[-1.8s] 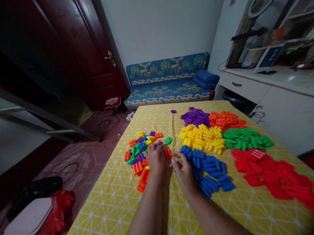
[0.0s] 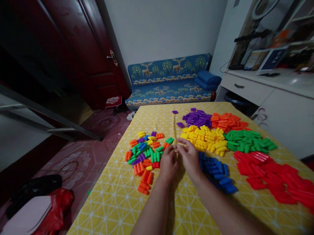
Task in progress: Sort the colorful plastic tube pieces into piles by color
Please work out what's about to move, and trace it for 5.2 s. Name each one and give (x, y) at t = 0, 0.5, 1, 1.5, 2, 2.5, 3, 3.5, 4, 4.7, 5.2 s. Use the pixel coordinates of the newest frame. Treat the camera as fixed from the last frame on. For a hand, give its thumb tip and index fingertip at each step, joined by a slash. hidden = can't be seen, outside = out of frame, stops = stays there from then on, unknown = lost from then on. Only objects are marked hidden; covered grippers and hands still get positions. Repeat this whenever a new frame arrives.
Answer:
green tube piece: (170, 140) (170, 140) (173, 142) (181, 153) (250, 131) hidden hidden hidden hidden hidden hidden
green tube piece: (156, 157) (156, 157) (156, 157) (156, 157) (156, 157) (156, 157) (156, 157) (156, 157) (159, 151) (166, 149) (177, 152)
orange tube piece: (166, 146) (166, 146) (166, 146) (166, 146) (166, 146) (166, 146) (166, 146) (166, 146) (166, 146) (169, 154) hidden
left hand: (177, 157)/(181, 152) (171, 149)/(173, 141) (169, 146)/(172, 145) (176, 154)/(177, 153) (178, 150)/(181, 154) (178, 150)/(181, 154) (177, 151)/(181, 154) (176, 156)/(177, 160) (160, 150)/(155, 143) (160, 149)/(160, 144) (174, 151)/(174, 153)
right hand: (178, 143)/(179, 139) (177, 155)/(175, 153) (179, 153)/(180, 148) (178, 156)/(179, 152) (246, 132)/(250, 130) (184, 133)/(182, 127) (168, 129)/(171, 124) (177, 156)/(175, 151) (176, 156)/(173, 152) (175, 156)/(173, 153) (177, 157)/(177, 149)

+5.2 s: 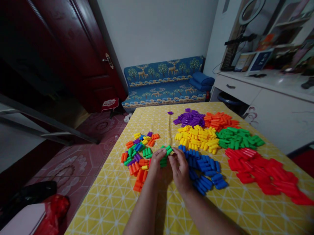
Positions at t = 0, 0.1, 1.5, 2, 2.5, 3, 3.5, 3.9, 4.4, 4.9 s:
green tube piece: (168, 151) (170, 151) (178, 153) (241, 132) hidden hidden hidden hidden hidden hidden
green tube piece: hidden hidden (162, 149) (162, 149) (163, 148) (161, 148) (171, 152) (173, 157) (247, 132) hidden
orange tube piece: hidden hidden hidden hidden (165, 153) (169, 156) (174, 159) (171, 166) (163, 151) (166, 149)
left hand: (168, 151)/(168, 152) (170, 151)/(170, 152) (178, 157)/(174, 150) (176, 154)/(175, 152) (166, 155)/(165, 143) (164, 153)/(166, 149) (172, 157)/(175, 155) (173, 157)/(180, 156) (162, 145)/(163, 143) (157, 144)/(165, 143)
right hand: (171, 156)/(171, 149) (171, 155)/(172, 149) (180, 154)/(179, 148) (239, 130)/(245, 132) (208, 139)/(210, 133) (175, 160)/(171, 155) (179, 155)/(179, 148) (175, 156)/(173, 153) (240, 131)/(245, 127) (213, 137)/(215, 130)

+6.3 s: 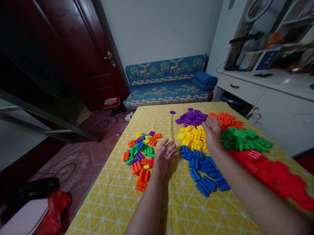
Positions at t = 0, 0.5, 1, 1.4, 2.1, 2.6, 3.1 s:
orange tube piece: (158, 136) (158, 136) (158, 135) (163, 140) (176, 151) (172, 154) (172, 154)
orange tube piece: (153, 142) hidden hidden hidden (168, 158) (162, 157) (159, 156)
left hand: (165, 146)/(168, 141) (158, 148)/(159, 143) (161, 141)/(160, 133) (163, 143)/(165, 137) (173, 150)/(173, 148) (158, 144)/(165, 143) (153, 146)/(159, 143)
right hand: (202, 123)/(209, 117) (168, 157)/(169, 151) (168, 157)/(169, 150) (169, 156)/(171, 149) (174, 154)/(174, 150) (172, 156)/(174, 150) (172, 156)/(173, 150)

